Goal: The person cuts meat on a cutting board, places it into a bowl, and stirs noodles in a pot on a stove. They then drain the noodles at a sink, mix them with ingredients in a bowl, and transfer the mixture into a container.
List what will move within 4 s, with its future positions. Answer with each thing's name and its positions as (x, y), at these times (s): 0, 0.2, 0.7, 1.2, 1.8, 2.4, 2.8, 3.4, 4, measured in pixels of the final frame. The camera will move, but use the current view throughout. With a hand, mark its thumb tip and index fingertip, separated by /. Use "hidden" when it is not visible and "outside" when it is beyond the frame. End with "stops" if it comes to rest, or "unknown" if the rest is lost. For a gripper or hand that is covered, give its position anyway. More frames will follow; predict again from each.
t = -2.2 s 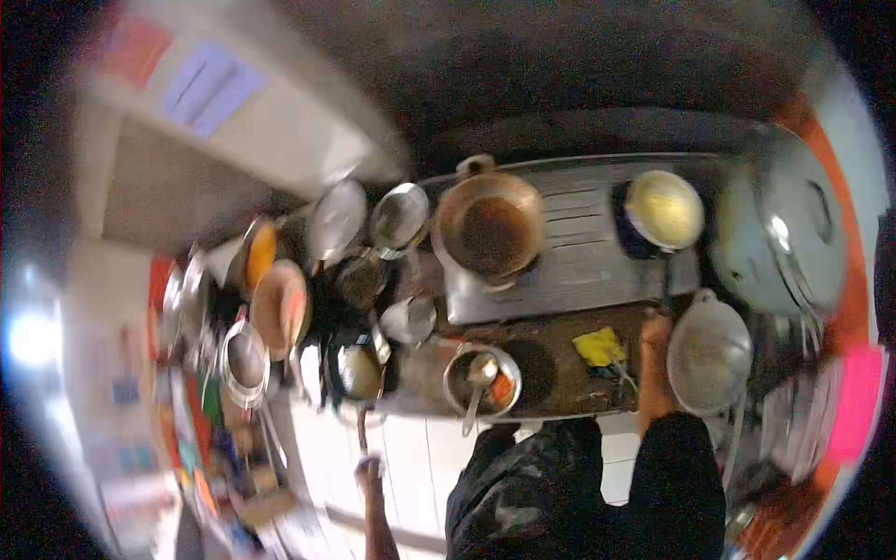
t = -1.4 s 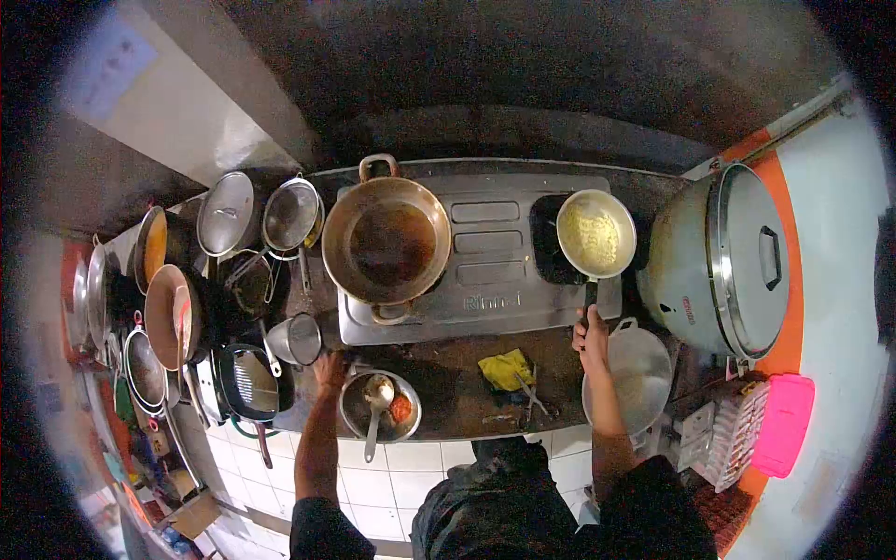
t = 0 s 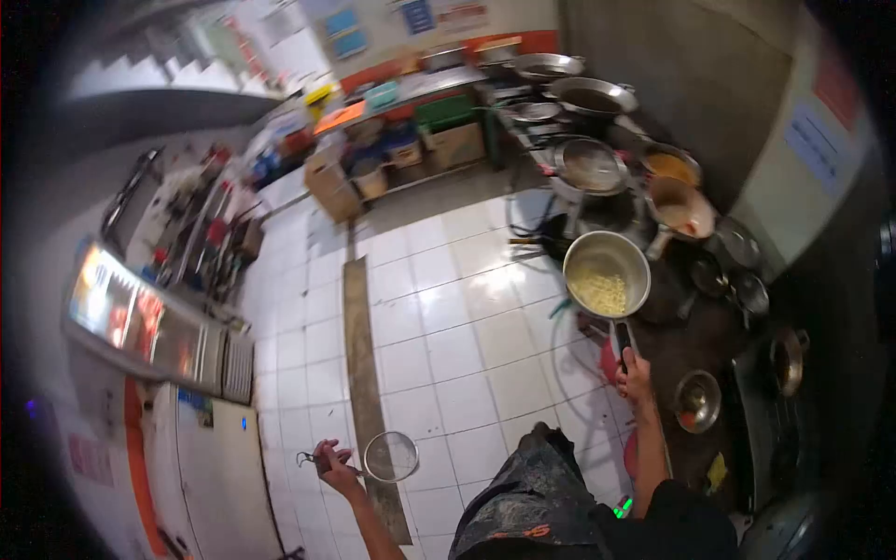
metal saucepan with black handle: (606, 274) (490, 256) (311, 243) (239, 238) (205, 216) (175, 216) (170, 219) (171, 223) (182, 220)
mesh strainer with wooden handle: (391, 456) (356, 443) (256, 381) (212, 303) (181, 239) (166, 226) (165, 223) (163, 224) (168, 232)
clump of yellow noodles: (599, 291) (487, 260) (312, 248) (238, 243) (205, 219) (175, 220) (171, 226) (164, 225) (169, 233)
left hand: (325, 443)/(326, 438) (297, 432)/(306, 431) (218, 418)/(225, 418) (188, 325)/(191, 325) (163, 251)/(165, 252) (155, 230)/(155, 230) (155, 229)/(155, 230) (155, 233)/(157, 233) (160, 240)/(164, 242)
right hand: (627, 343)/(617, 361) (528, 310)/(527, 329) (343, 259)/(350, 272) (256, 247)/(261, 256) (217, 215)/(221, 220) (186, 214)/(191, 215) (182, 212)/(186, 211) (183, 213)/(185, 211) (190, 211)/(194, 212)

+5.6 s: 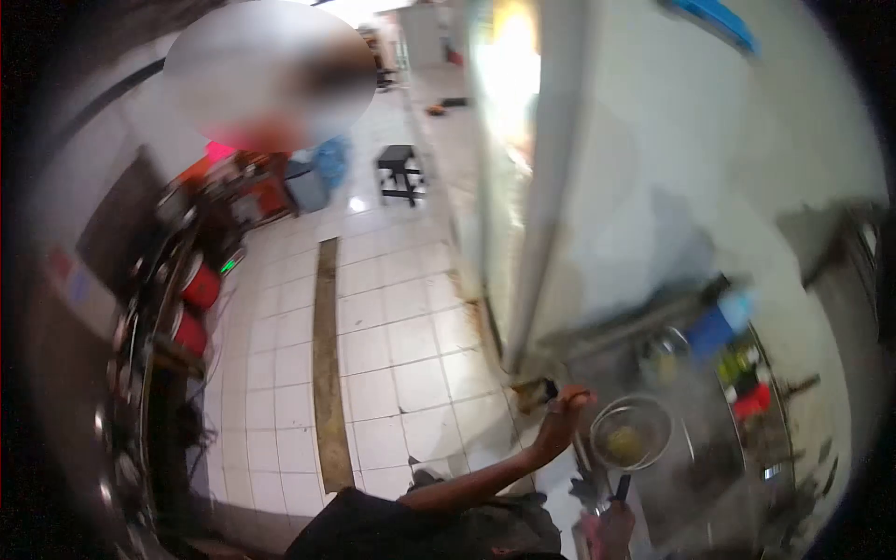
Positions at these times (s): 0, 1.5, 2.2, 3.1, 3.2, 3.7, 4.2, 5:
metal saucepan with black handle: (631, 435) (184, 266) (166, 224) (161, 229) (159, 228) (157, 235) stops
mesh strainer with wooden handle: (626, 435) (168, 256) (152, 246) (155, 268) (154, 267) (150, 252) (148, 231) (156, 233)
clump of yellow noodles: (623, 444) (189, 273) (156, 259) (171, 282) stops
left hand: (573, 397)/(580, 393) (180, 284)/(184, 285) (162, 260)/(162, 262) (174, 275)/(172, 279) (174, 272)/(172, 277) (170, 254)/(170, 260) (162, 233)/(162, 238) (171, 237)/(169, 242)
right hand: (609, 500)/(606, 500) (204, 273)/(206, 281) (177, 228)/(178, 233) (173, 226)/(175, 230) (170, 225)/(173, 228) (164, 236)/(167, 241) (191, 234)/(190, 240) (194, 233)/(197, 235)

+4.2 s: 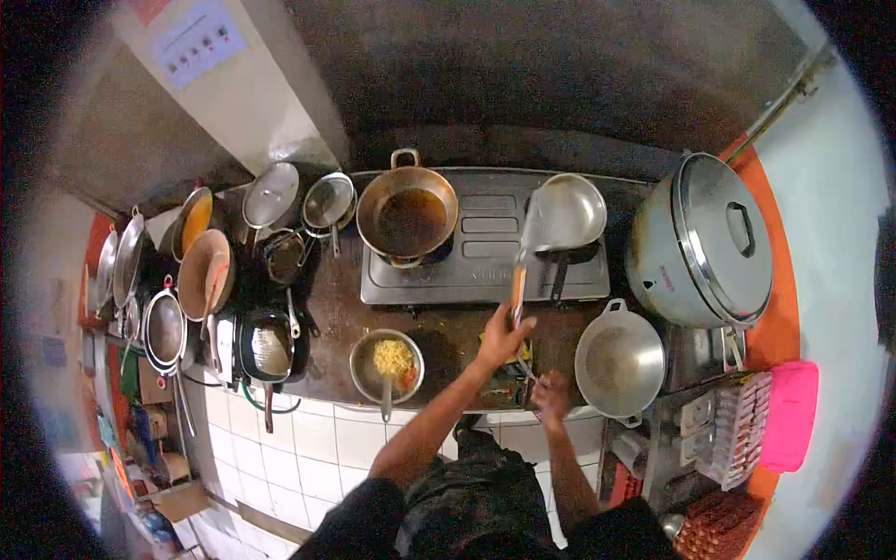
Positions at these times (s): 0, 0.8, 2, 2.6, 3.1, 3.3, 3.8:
mesh strainer with wooden handle: (543, 221) (574, 209) stops
metal spoon: (386, 392) (386, 392) (386, 392) (396, 375) (403, 361) (411, 364) (405, 377)
clump of yellow noodles: (392, 356) (392, 356) (392, 356) (398, 346) (400, 348) (411, 354) (400, 353)
left hand: (533, 317)/(522, 305) (559, 297)/(544, 284) (356, 387)/(348, 388) (358, 358)/(357, 352) (356, 342)/(358, 343) (364, 350)/(365, 339) (360, 366)/(358, 351)
right hand: (562, 375)/(548, 368) (543, 422)/(540, 419) (419, 410)/(421, 411) (417, 371)/(420, 348) (402, 385)/(410, 370) (414, 382)/(416, 369) (403, 390)/(407, 377)

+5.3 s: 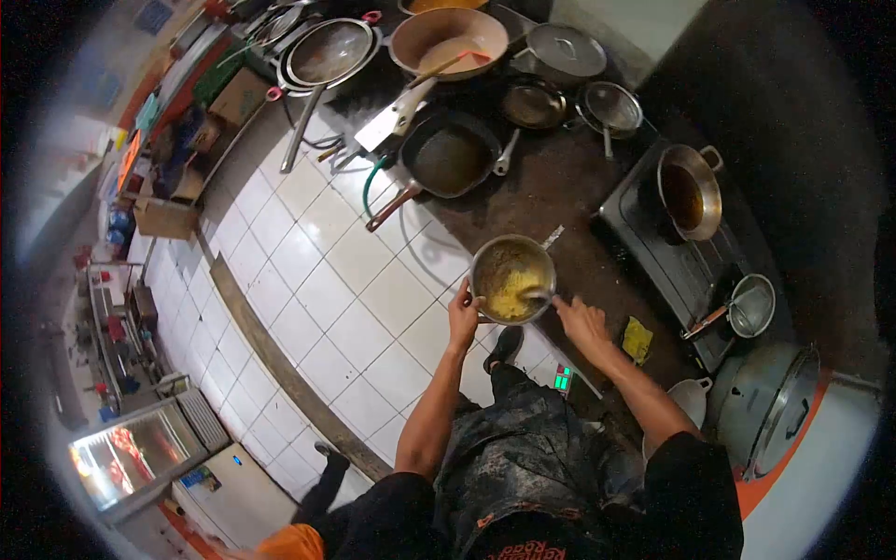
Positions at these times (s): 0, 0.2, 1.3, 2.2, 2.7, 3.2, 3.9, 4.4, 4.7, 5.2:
steel mixing bowl: (512, 279) (482, 273) (235, 382) (193, 417) (222, 489) (264, 555) outside outside outside outside
metal spoon: (540, 294) (496, 292) (240, 362) (183, 402) (223, 479) (261, 553) outside outside outside outside
clump of yellow noodles: (514, 291) (483, 277) (245, 382) (196, 412) (233, 486) (264, 555) outside outside outside outside
left hand: (482, 295)/(471, 273) (452, 296)/(434, 273) (246, 411)/(232, 400) (208, 441)/(206, 443) (241, 504)/(247, 509) outside outside outside outside outside
right hand: (559, 314)/(549, 299) (526, 313)/(514, 294) (258, 372)/(239, 368) (178, 382)/(171, 398) (203, 458)/(205, 467) (241, 535)/(245, 549) outside outside outside outside

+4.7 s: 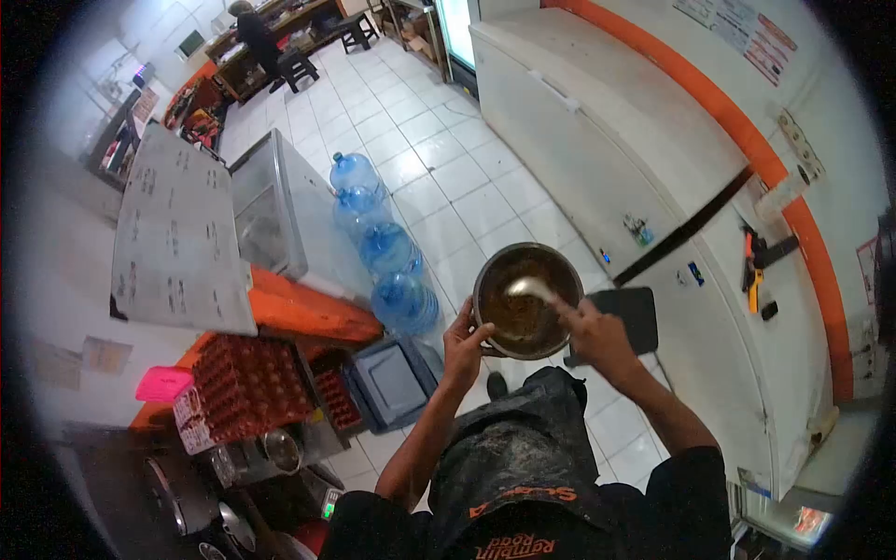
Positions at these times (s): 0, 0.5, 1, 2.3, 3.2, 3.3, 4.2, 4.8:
steel mixing bowl: (528, 301) (505, 141) (437, 83) (335, 46) (256, 67) (251, 67) (203, 100) (185, 115)
metal spoon: (536, 288) (531, 140) (453, 79) (326, 38) (262, 54) (251, 58) (208, 94) (183, 112)
clump of yellow noodles: (522, 309) (504, 117) (439, 61) (331, 32) (252, 56) (246, 56) (200, 90) (182, 106)
left hand: (490, 321)/(475, 293) (475, 150)/(463, 140) (419, 95)/(407, 95) (329, 52)/(319, 59) (253, 71)/(246, 79) (248, 70)/(242, 78) (202, 102)/(196, 109) (185, 116)/(180, 124)
right hand: (575, 328)/(558, 301) (569, 163)/(546, 141) (479, 76)/(460, 72) (339, 31)/(330, 34) (268, 49)/(263, 52) (259, 52)/(254, 55) (214, 85)/(211, 90) (187, 106)/(183, 110)

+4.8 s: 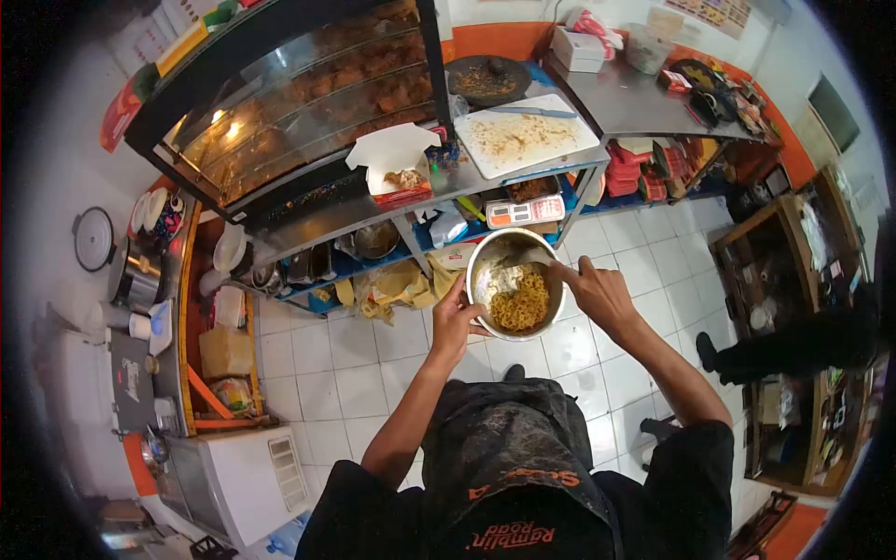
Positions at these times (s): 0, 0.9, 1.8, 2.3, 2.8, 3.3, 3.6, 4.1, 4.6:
steel mixing bowl: (514, 284) (360, 221) (354, 170) (336, 174) (333, 168) (352, 161) (368, 153) (377, 146) (375, 144)
metal spoon: (539, 267) (383, 256) (393, 168) (414, 177) (413, 165) (404, 140) (397, 146) (402, 143) (389, 151)
clump of yellow noodles: (519, 302) (351, 232) (369, 149) (394, 163) (404, 166) stops
left hand: (483, 303)/(469, 266) (362, 251)/(336, 240) (349, 192)/(331, 192) (337, 192)/(316, 194) (333, 190)/(311, 189) (358, 183)/(337, 178) (366, 175)/(350, 167) (367, 169)/(352, 162) (361, 167)/(350, 163)
right hand: (576, 279)/(554, 260) (392, 255)/(389, 253) (408, 168)/(405, 168) (419, 185)/(418, 173) (429, 191)/(418, 168) (427, 164)/(418, 148) (420, 159)/(404, 145) (432, 145)/(416, 139) (425, 150)/(407, 144)

